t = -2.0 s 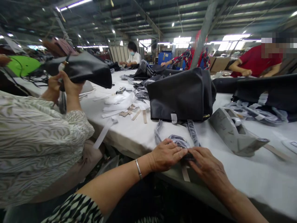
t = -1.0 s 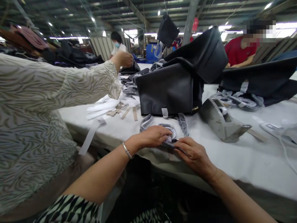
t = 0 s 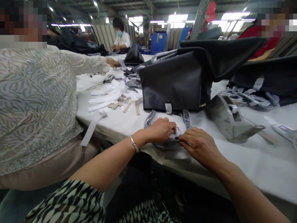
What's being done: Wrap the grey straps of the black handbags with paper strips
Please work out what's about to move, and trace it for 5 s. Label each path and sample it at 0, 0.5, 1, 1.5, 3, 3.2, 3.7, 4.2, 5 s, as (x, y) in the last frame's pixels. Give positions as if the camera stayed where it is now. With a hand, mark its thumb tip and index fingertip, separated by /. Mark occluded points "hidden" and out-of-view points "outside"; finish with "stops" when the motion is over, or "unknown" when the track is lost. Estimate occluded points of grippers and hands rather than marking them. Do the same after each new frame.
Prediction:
paper strip: (161, 157) (161, 157) (161, 157) (161, 157) (158, 163) (157, 165) (159, 164) (158, 166) (162, 166)
left hand: (174, 132)/(175, 134) (171, 146)/(174, 140) (169, 140)/(172, 139) (163, 153)/(170, 141) (165, 145)/(172, 144) (166, 147)/(173, 143) (168, 151)/(172, 144) (165, 146)/(174, 143) (168, 142)/(173, 143)
right hand: (181, 140)/(181, 143) (184, 149)/(177, 144) (181, 153)/(176, 146) (175, 147)/(170, 145) (168, 157)/(160, 152) (168, 155)/(166, 149) (170, 154)/(166, 149) (169, 155)/(164, 151) (169, 156)/(164, 152)

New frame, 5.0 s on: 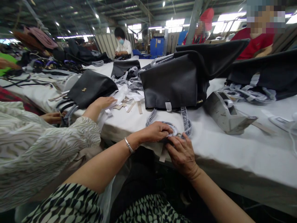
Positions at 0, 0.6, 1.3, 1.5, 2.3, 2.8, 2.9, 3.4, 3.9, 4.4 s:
coiled grey strap: (169, 130) (169, 131) (169, 133) (169, 132) (165, 129) (164, 128) (164, 128) (161, 127) stops
paper strip: (163, 154) (167, 153) (159, 152) (160, 149) (164, 131) (163, 137) stops
left hand: (168, 135)/(173, 136) (170, 128)/(172, 131) (169, 129)/(171, 130) (168, 129)/(171, 130) (164, 128)/(168, 124) (163, 128)/(165, 120) (164, 134)/(164, 123) (165, 141)/(167, 134) (165, 141)/(167, 134) (167, 141)/(167, 134)
right hand: (170, 147)/(165, 144) (173, 147)/(168, 146) (167, 149)/(162, 147) (166, 147)/(161, 145) (165, 134)/(166, 137) (163, 133)/(169, 135) (163, 133)/(170, 135) (164, 128)/(170, 133) (163, 125)/(167, 132) (164, 128)/(165, 133)

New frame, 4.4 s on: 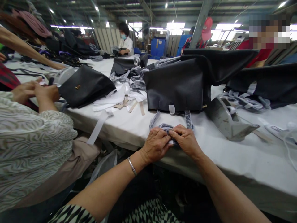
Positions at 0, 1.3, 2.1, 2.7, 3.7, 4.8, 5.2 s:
left hand: (173, 145)/(172, 137) (171, 144)/(171, 137) (170, 146)/(171, 139) (166, 143)/(171, 139) (171, 142)/(174, 139) stops
right hand: (170, 131)/(170, 136) (171, 141)/(169, 142) (172, 141)/(169, 143) (171, 143)/(169, 142) (202, 132)/(197, 128) (270, 115)/(269, 118) (253, 131)/(255, 138)

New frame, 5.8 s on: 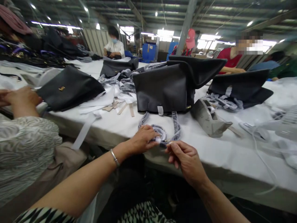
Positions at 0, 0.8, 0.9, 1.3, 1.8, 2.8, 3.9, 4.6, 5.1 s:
black handbag with grey handles: (162, 90) (162, 90) (162, 90) (162, 90) (162, 90) (162, 90) (156, 87) outside (199, 81)
coiled grey strap: (158, 133) (157, 134) (157, 134) (158, 135) (157, 124) (161, 133) (160, 131) (194, 46) hidden
paper strip: (158, 141) (157, 143) (158, 143) (158, 142) (152, 126) (157, 136) (162, 139) (192, 54) hidden
left hand: (160, 143)/(161, 136) (155, 145)/(159, 141) (153, 144)/(159, 141) (153, 142)/(159, 138) (152, 134)/(155, 126) (162, 143)/(160, 133) (158, 134)/(161, 134) (190, 58)/(195, 56) (167, 67)/(173, 63)
right hand: (174, 143)/(169, 148) (153, 148)/(158, 153) (154, 148)/(157, 152) (154, 145)/(157, 151) (153, 132)/(155, 137) (158, 134)/(153, 129) (169, 90)/(173, 93) unknown

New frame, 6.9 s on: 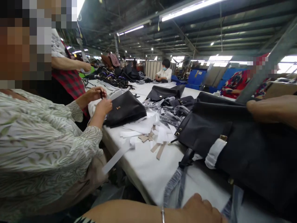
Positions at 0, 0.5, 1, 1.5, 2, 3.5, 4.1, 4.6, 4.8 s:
black handbag with grey handles and buckle flap: (237, 146) (239, 147) (241, 149) (244, 151) (236, 147) (241, 149) (238, 150) stops
coiled grey strap with gold clasps: hidden (179, 111) (185, 118) (206, 183) stops

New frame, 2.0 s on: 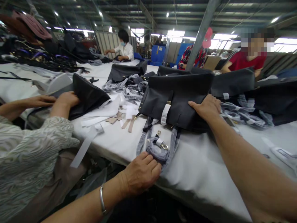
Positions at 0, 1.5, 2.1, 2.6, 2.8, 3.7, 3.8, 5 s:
black handbag with grey handles and buckle flap: (179, 101) (180, 100) (180, 103) (181, 103) (180, 101) (176, 100) (177, 101) (168, 100)
left hand: (158, 173)/(158, 169) (172, 164)/(167, 160) (153, 145)/(147, 136) (142, 121)/(142, 122) (136, 120)/(143, 123) (146, 166)/(148, 170) (145, 165)/(148, 170) (159, 155)/(160, 160)
right hand: (190, 101)/(206, 94) (171, 165)/(166, 153) (175, 160)/(176, 161) (180, 164)/(178, 162) (178, 164)/(177, 168) (178, 161)/(170, 154) (172, 160)/(165, 154) (174, 180)/(168, 163)

